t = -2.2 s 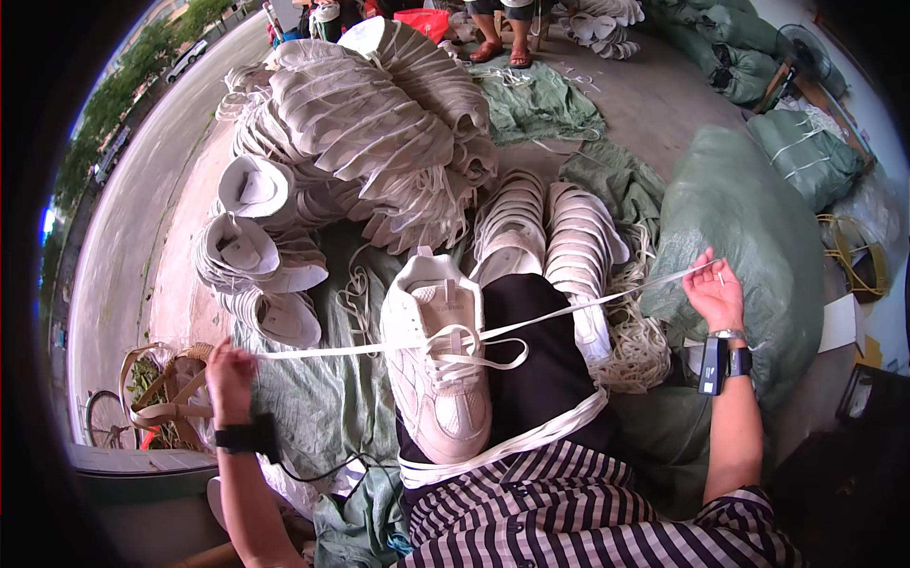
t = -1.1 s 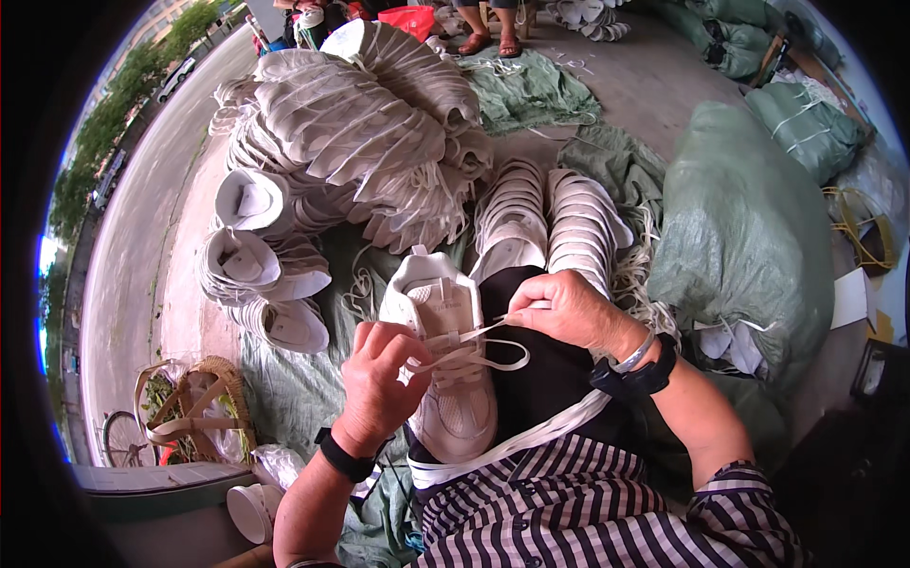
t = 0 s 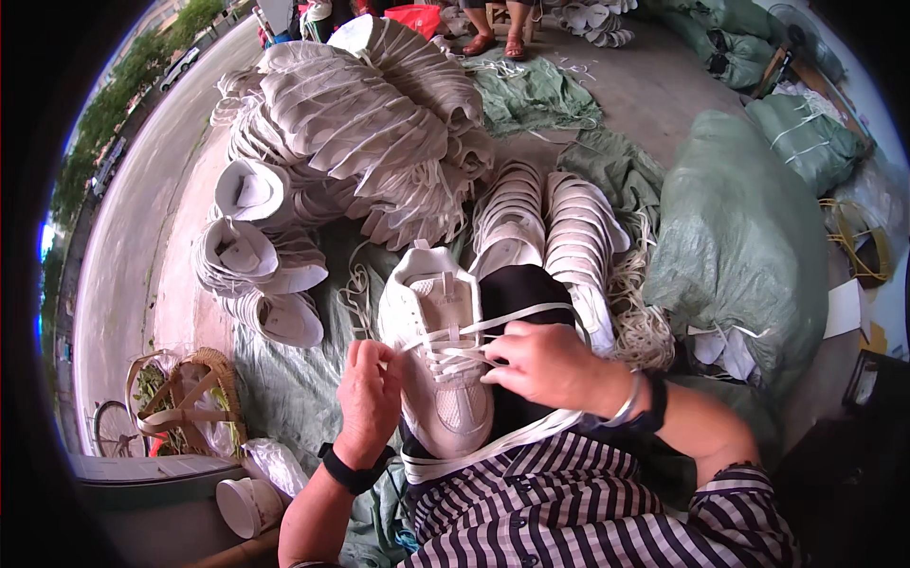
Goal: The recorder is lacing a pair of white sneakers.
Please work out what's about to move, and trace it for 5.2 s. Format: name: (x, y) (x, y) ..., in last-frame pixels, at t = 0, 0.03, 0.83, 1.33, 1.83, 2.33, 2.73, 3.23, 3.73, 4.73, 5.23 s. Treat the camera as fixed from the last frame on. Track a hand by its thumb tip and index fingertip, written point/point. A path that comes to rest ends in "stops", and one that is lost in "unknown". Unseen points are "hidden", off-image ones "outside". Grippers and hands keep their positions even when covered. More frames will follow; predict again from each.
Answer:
white shoelace: (452, 351) (452, 351) (444, 346) (453, 345) (452, 345) (450, 342) (451, 346) (435, 360) (447, 349) (448, 349) (449, 340)
left hand: (405, 361)/(392, 357) (404, 360)/(391, 356) (355, 318)/(352, 318) (273, 277)/(274, 272) (228, 287)/(233, 276) (263, 341)/(269, 329) (265, 381)/(265, 384) (200, 392)/(197, 380) (343, 341)/(356, 336) (405, 311)/(411, 332) (397, 304)/(403, 301)
right hand: (504, 356)/(508, 348) (499, 361)/(507, 352) (520, 362)/(535, 349) (508, 342)/(521, 337) (507, 347)/(507, 339) (553, 319)/(551, 327) (548, 281)/(538, 260) (491, 340)/(497, 336) (491, 329)/(496, 327) (486, 322)/(485, 315) (473, 326)/(479, 319)

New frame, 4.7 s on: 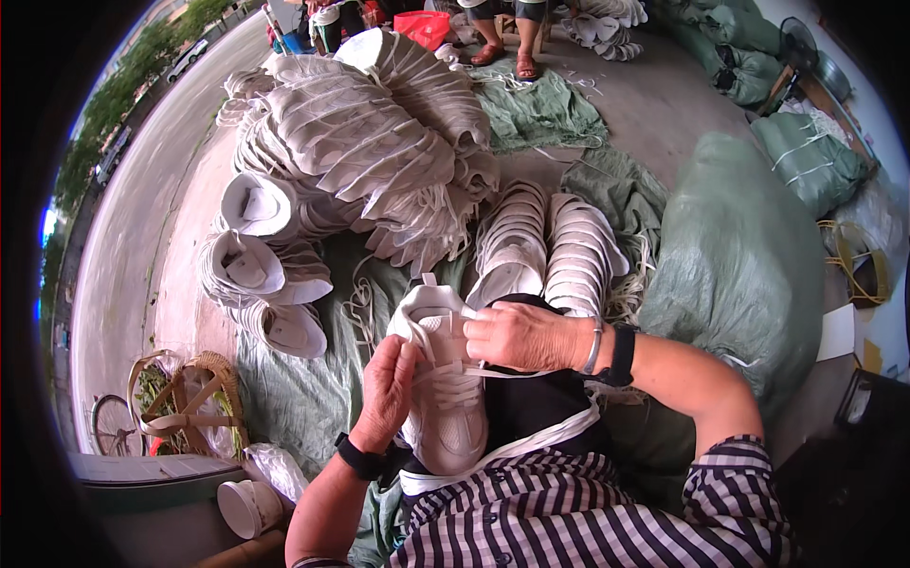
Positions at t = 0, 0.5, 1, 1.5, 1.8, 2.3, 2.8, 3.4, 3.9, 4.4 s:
white shoelace: (452, 381) (452, 371) (455, 363) (450, 368) (455, 376) (442, 376) (441, 375) (458, 342) (447, 356) (450, 358)
left hand: (412, 346)/(417, 364) (405, 338)/(410, 335) (425, 359)/(427, 368) (419, 360)/(419, 373) (429, 355)/(421, 366) (415, 362)/(412, 322) (414, 375)/(402, 336) (472, 343)/(478, 341) (281, 319)/(296, 311) (410, 352)/(402, 345)
right hand: (488, 357)/(487, 351) (475, 357)/(481, 351) (482, 284)/(475, 287) (490, 350)/(488, 355) (439, 335)/(436, 333) (437, 352)/(433, 350) (462, 294)/(459, 294) (490, 289)/(480, 296) (662, 255)/(658, 251) (537, 285)/(530, 295)

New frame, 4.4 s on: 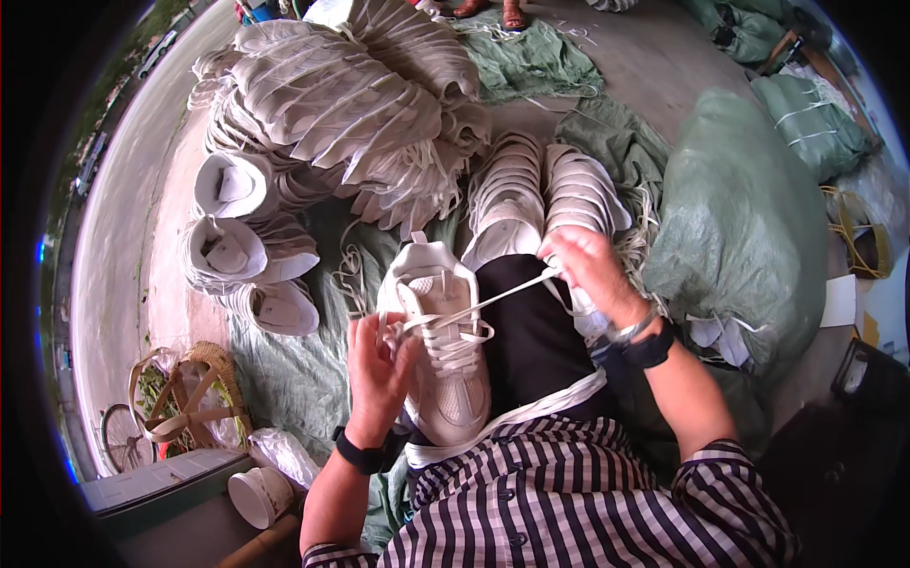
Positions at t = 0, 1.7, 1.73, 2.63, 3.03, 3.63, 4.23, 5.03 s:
white shoelace: (449, 335) (440, 337) (440, 338) (446, 339) (450, 338) (451, 345) (449, 358) (445, 335)
left hand: (405, 332)/(395, 324) (203, 370)/(206, 373) (201, 372)/(205, 375) (403, 332)/(406, 339) (412, 318)/(404, 323) (406, 340)/(412, 321) (403, 288)/(408, 290) (322, 290)/(343, 288)
right hand: (542, 249)/(534, 260) (496, 310)/(502, 308) (495, 312)/(501, 309) (486, 313)/(489, 309) (488, 314)/(486, 309) (475, 308)/(475, 305) (407, 319)/(412, 328) (684, 162)/(671, 163)

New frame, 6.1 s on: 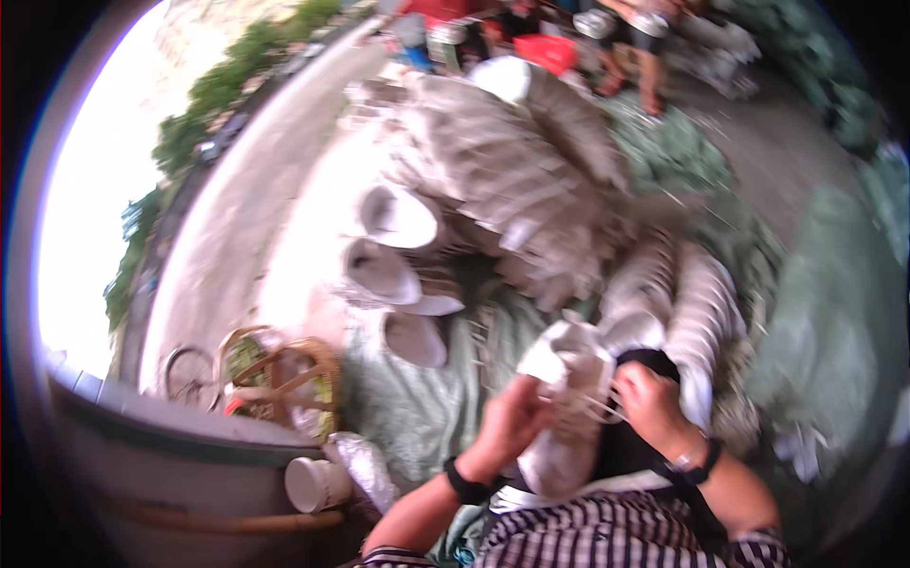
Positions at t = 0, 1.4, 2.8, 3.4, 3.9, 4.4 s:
left hand: (552, 405)/(544, 380) (525, 379)/(521, 350) (539, 379)/(542, 392) (544, 380)/(534, 380) (541, 371)/(540, 391) (546, 370)/(547, 389)
right hand: (621, 380)/(623, 377) (606, 385)/(614, 395) (639, 275)/(641, 271) (566, 381)/(558, 373) (624, 306)/(624, 308) (566, 377)/(564, 372)

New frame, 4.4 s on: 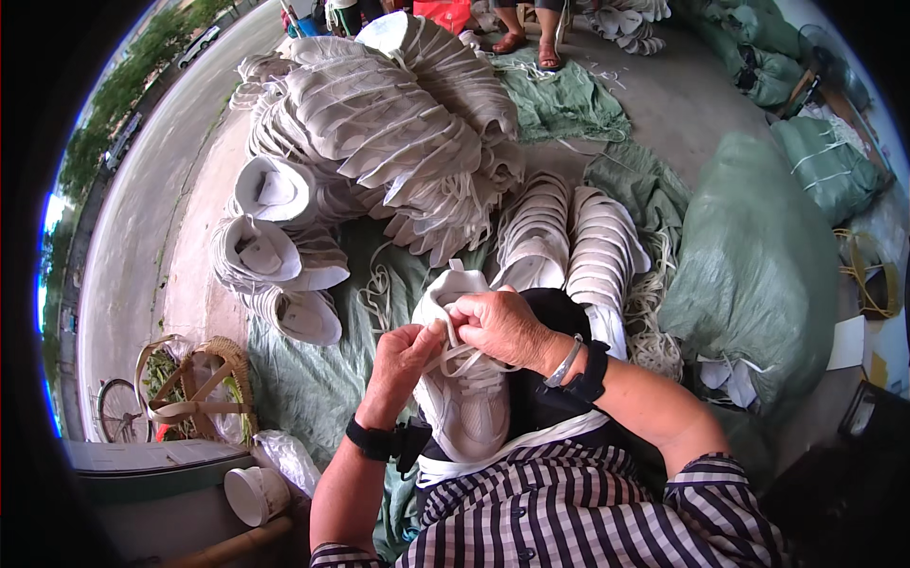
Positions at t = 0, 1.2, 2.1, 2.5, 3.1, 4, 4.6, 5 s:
white sneaker upper: (462, 366) (416, 383) (424, 377) hidden hidden hidden hidden hidden
white shoelace: (471, 362) (394, 385) (417, 369) hidden hidden hidden hidden hidden
white sneaker upper: hidden hidden (492, 350) (467, 360) (455, 380) (477, 374) (467, 363) (452, 356)
left hand: (437, 324)/(442, 346) (356, 325)/(378, 311) (387, 324)/(405, 315) (411, 306)/(436, 313) (469, 359)/(422, 292) (497, 379)/(445, 303) (496, 369)/(454, 314) (561, 452)/(563, 425)
right hand: (460, 329)/(457, 324) (501, 339)/(481, 312) (504, 260)/(488, 242) (477, 279)/(468, 275) (472, 307)/(466, 284) (501, 338)/(495, 315) (558, 445)/(555, 440) (562, 429)/(570, 432)

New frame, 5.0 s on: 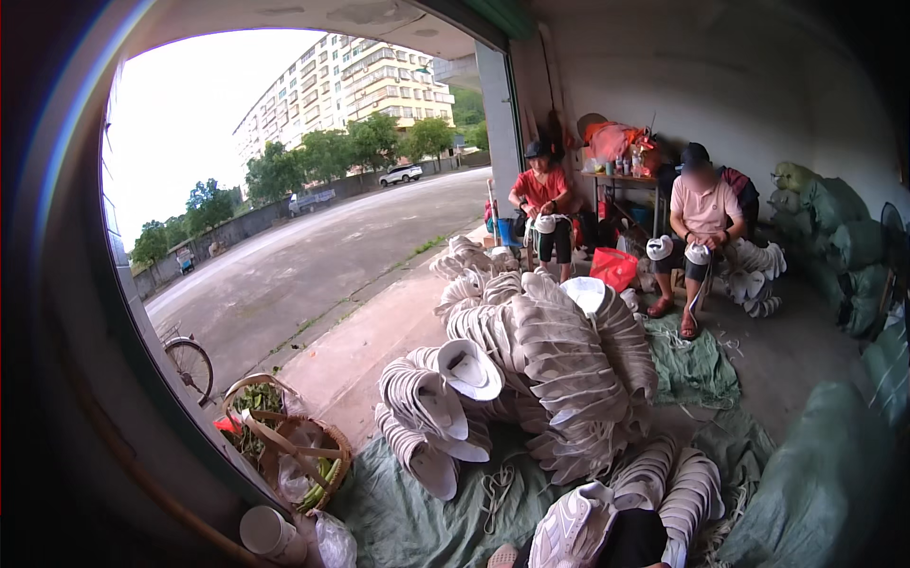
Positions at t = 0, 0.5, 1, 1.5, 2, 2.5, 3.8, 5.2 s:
white shoelace: hidden (640, 548) (612, 559) (627, 556) (641, 551) (656, 547) (625, 548) (585, 559)
left hand: outside (563, 561)/outside (586, 565)/outside (595, 565)/(592, 567) outside (543, 567)/outside (583, 555)/(579, 552) (570, 552)/(555, 550)
right hand: outside (719, 527)/(723, 530) (639, 556)/(633, 561) (648, 543)/(650, 528) (654, 564)/outside (757, 502)/(753, 505) (656, 548)/(663, 543) (597, 556)/(599, 556)

